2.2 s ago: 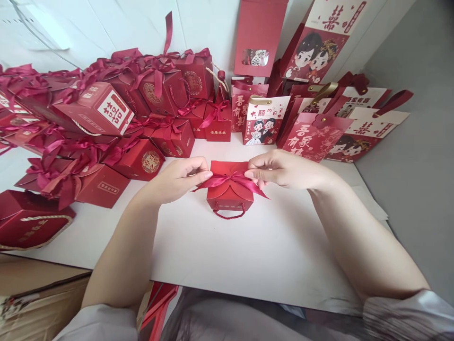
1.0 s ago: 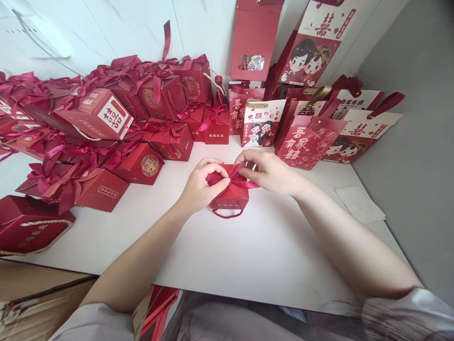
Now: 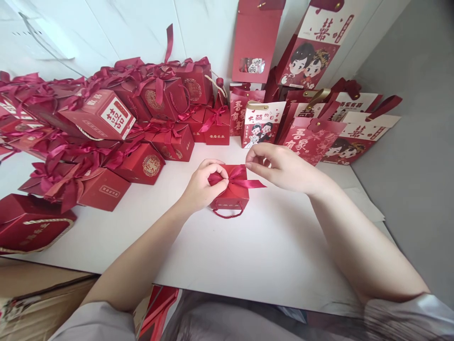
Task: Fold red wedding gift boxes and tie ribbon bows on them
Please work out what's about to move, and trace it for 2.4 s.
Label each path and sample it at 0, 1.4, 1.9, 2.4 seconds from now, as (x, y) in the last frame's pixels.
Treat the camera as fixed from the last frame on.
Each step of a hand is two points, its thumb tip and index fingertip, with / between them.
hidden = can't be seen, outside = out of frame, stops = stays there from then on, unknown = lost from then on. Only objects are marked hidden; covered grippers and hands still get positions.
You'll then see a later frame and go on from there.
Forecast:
red gift box with ribbon bow and cord handles: (230, 188) (237, 181) (237, 181) (233, 176)
left hand: (226, 181)/(227, 181) (230, 206)/(235, 174) (231, 206)/(235, 177) (229, 193)/(226, 163)

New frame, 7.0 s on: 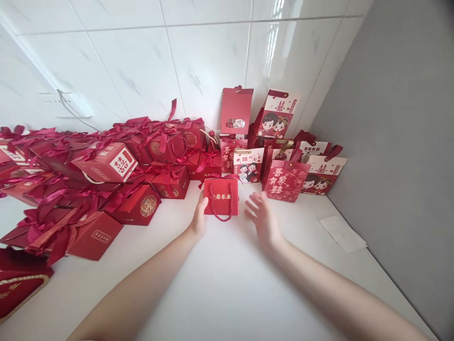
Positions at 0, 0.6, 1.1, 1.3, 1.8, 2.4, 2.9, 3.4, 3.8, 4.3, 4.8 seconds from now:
red gift box with ribbon bow and cord handles: (221, 196) (236, 196) (230, 197) (231, 197) (235, 197) (225, 190) (228, 194) (230, 193) (217, 192) (224, 195) (225, 194)
left hand: (207, 195)/(215, 185) (223, 204)/(218, 185) (214, 197)/(223, 190) (212, 196)/(223, 189) (219, 197)/(222, 186) (209, 190)/(228, 192) (213, 192)/(234, 202) (214, 191)/(238, 200) (203, 187)/(230, 192) (208, 188)/(234, 195) (210, 188)/(235, 194)
right hand: (251, 200)/(245, 192) (234, 218)/(257, 188) (245, 211)/(244, 189) (246, 210)/(245, 189) (244, 213)/(254, 189) (239, 220)/(245, 193) (235, 220)/(245, 190) (237, 216)/(246, 189) (233, 221)/(235, 195) (234, 217)/(240, 191) (236, 214)/(242, 189)

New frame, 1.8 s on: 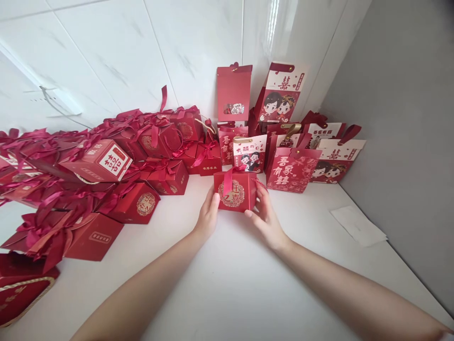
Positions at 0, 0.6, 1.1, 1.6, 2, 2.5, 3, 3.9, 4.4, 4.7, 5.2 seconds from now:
red gift box with ribbon bow and cord handles: (234, 191) (223, 185) (227, 189) (229, 188) (215, 188) (223, 190) (224, 189) (228, 186) (236, 204) (237, 195) (236, 194)
left hand: (217, 193)/(221, 180) (206, 185)/(228, 186) (211, 188)/(234, 197) (211, 186)/(239, 194) (199, 183)/(229, 187) (205, 184)/(234, 189) (207, 183)/(235, 188) (207, 185)/(236, 191) (235, 222)/(234, 194) (237, 217)/(214, 179) (232, 210)/(224, 181)
right hand: (245, 209)/(255, 181) (239, 216)/(245, 187) (236, 216)/(246, 184) (237, 213)/(246, 182) (233, 218)/(234, 190) (234, 213)/(241, 184) (236, 210)/(242, 183) (244, 206)/(241, 191) (259, 195)/(240, 189) (260, 197)/(251, 184) (248, 203)/(246, 184)

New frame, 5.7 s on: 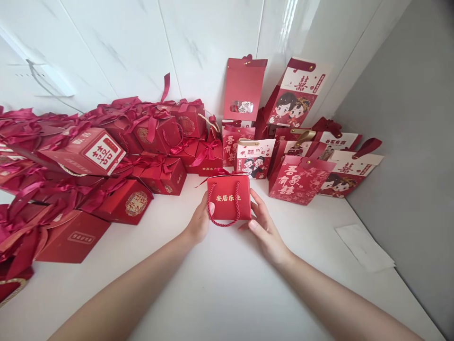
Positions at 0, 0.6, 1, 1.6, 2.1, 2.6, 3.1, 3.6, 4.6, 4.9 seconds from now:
red gift box with ribbon bow and cord handles: (228, 197) (233, 200) (238, 204) (235, 202) (238, 201) (237, 202) (238, 202) (232, 201) (228, 198) (229, 198)
left hand: (213, 200)/(222, 186) (214, 201)/(219, 185) (217, 204)/(221, 184) (215, 199)/(221, 182) (216, 208)/(225, 183) (228, 214)/(231, 192) (231, 215)/(226, 185) (223, 209)/(228, 193) (213, 198)/(223, 188) (213, 197)/(223, 188)
right hand: (248, 219)/(251, 190) (249, 216)/(247, 191) (244, 220)/(248, 191) (240, 224)/(245, 192) (238, 224)/(246, 192) (250, 214)/(250, 192) (252, 211)/(250, 192) (262, 206)/(254, 191) (246, 217)/(246, 194) (246, 217)/(246, 195)

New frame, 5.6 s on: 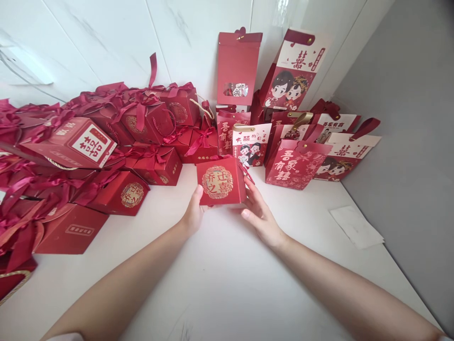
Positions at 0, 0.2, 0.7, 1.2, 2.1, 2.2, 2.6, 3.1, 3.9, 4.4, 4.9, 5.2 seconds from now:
red gift box with ribbon bow and cord handles: (221, 182) (214, 173) (221, 179) (224, 179) (233, 196) (234, 203) (229, 205) (223, 205) (221, 189) (225, 202) (225, 202) (222, 205)
left hand: (199, 181)/(216, 177) (187, 175)/(217, 178) (206, 182)/(231, 194) (210, 192)/(231, 193) (231, 223)/(222, 181) (228, 222)/(227, 182) (204, 196)/(215, 181) (185, 180)/(192, 170) (148, 178)/(148, 170) (167, 180)/(168, 171) (212, 207)/(211, 180) (197, 194)/(200, 182)
right hand: (241, 211)/(245, 178) (237, 218)/(243, 179) (243, 205)/(246, 176) (259, 193)/(241, 177) (258, 187)/(243, 190) (272, 181)/(244, 182) (259, 188)/(242, 188) (234, 218)/(243, 198) (293, 167)/(295, 167) (282, 179)/(280, 180) (255, 192)/(248, 172) (258, 190)/(249, 175)

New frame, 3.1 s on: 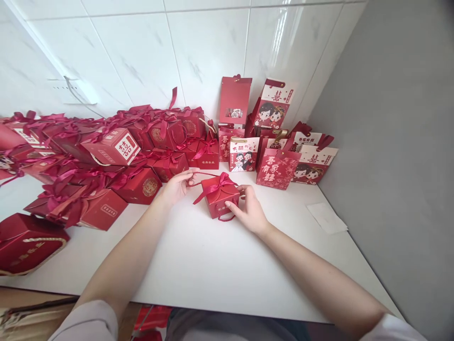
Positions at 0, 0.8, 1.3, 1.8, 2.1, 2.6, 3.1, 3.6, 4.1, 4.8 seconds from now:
red gift box with ribbon bow and cord handles: (221, 196) (220, 180) (223, 192) (222, 191) (220, 195) (217, 200) (217, 199) (217, 199) (220, 199) (216, 201)
left hand: (193, 176)/(198, 170) (167, 171)/(168, 165) (180, 174)/(181, 169) (212, 193)/(213, 175) (201, 186)/(204, 178) (211, 191)/(212, 183) (214, 195)/(214, 189) (212, 193)/(216, 192) (213, 193)/(218, 194) (212, 200)/(219, 186)
right hand: (229, 204)/(237, 191) (270, 165)/(272, 166) (263, 174)/(264, 176) (244, 183)/(240, 171) (246, 181)/(241, 174) (230, 203)/(237, 201) (232, 194)/(235, 206) (231, 207)/(224, 206) (221, 230)/(212, 230) (219, 222)/(213, 210)

